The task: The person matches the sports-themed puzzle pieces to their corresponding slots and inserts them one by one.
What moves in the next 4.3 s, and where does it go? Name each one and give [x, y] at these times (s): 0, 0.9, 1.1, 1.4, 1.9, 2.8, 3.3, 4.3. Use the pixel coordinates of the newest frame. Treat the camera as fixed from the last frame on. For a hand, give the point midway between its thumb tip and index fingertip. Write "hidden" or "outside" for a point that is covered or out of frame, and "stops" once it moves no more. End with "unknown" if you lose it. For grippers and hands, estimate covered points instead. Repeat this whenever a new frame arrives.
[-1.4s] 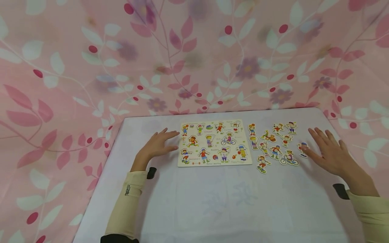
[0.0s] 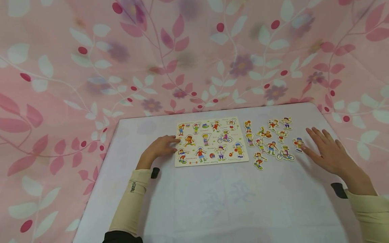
puzzle piece of child in orange top and blue trousers: [248, 126] [248, 126] [248, 126] [248, 126] [248, 126] [248, 126] [248, 126] [217, 124]
right hand: [305, 138] [308, 136] [308, 135] [306, 133] [279, 130] [249, 129] [247, 128] [218, 125]

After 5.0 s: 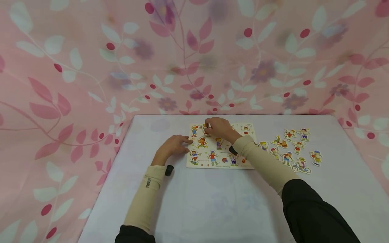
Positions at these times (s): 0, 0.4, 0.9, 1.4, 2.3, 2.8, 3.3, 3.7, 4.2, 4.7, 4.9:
puzzle piece of child in orange top and blue trousers: [205, 128] [195, 129] stops
right hand: [205, 130] [195, 131] [194, 131] [194, 130] [208, 131] [219, 136] [232, 140] [241, 141] [258, 142] [274, 145] [279, 147]

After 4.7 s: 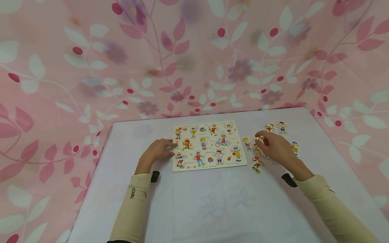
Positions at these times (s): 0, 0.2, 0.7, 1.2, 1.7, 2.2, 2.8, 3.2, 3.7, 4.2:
puzzle piece of child in green top: [258, 150] [258, 150] [258, 150] [258, 149] [255, 145] [234, 139] [211, 135] [203, 133] [194, 133] [193, 133]
right hand: [255, 141] [259, 142] [258, 147] [258, 152] [255, 147] [235, 139] [210, 135] [202, 132] [194, 133] [193, 133]

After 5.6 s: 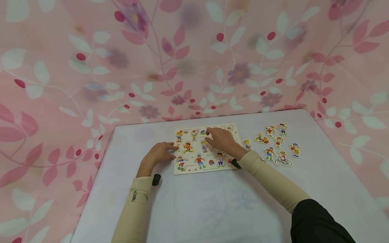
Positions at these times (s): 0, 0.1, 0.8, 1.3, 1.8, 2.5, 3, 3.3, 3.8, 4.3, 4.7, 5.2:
puzzle piece of soccer player in red: [270, 130] [270, 130] [270, 130] [270, 130] [270, 130] [270, 130] [270, 131] [270, 131] [268, 129] [253, 129] [239, 131] [224, 131]
right hand: [205, 138] [206, 138] [218, 142] [234, 139] [255, 135] [270, 129] [271, 130] [271, 130] [269, 128] [253, 127] [240, 129] [225, 129]

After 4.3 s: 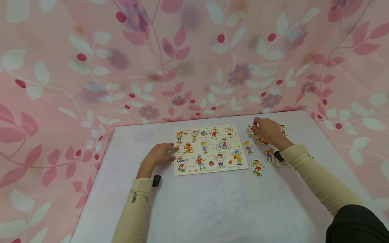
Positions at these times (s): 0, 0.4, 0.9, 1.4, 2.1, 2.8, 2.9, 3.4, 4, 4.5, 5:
puzzle piece of soccer player in red: [253, 130] [239, 132] [224, 132] [214, 133] stops
right hand: [253, 128] [240, 130] [225, 130] [217, 131] [213, 132] [213, 131] [213, 131] [220, 132] [230, 137] [244, 142] [261, 142]

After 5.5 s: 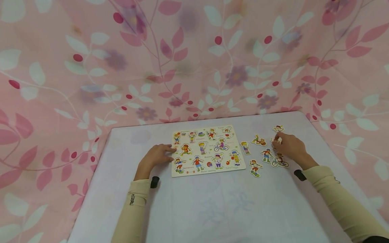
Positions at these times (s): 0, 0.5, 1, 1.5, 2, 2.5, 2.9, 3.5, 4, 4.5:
puzzle piece of child in red top and green shorts: [275, 142] [276, 143] [274, 141] [264, 139] [250, 135] [235, 133] [228, 132] stops
right hand: [275, 144] [276, 146] [275, 143] [266, 140] [251, 136] [235, 133] [228, 134] [226, 133] [229, 132] [237, 132]

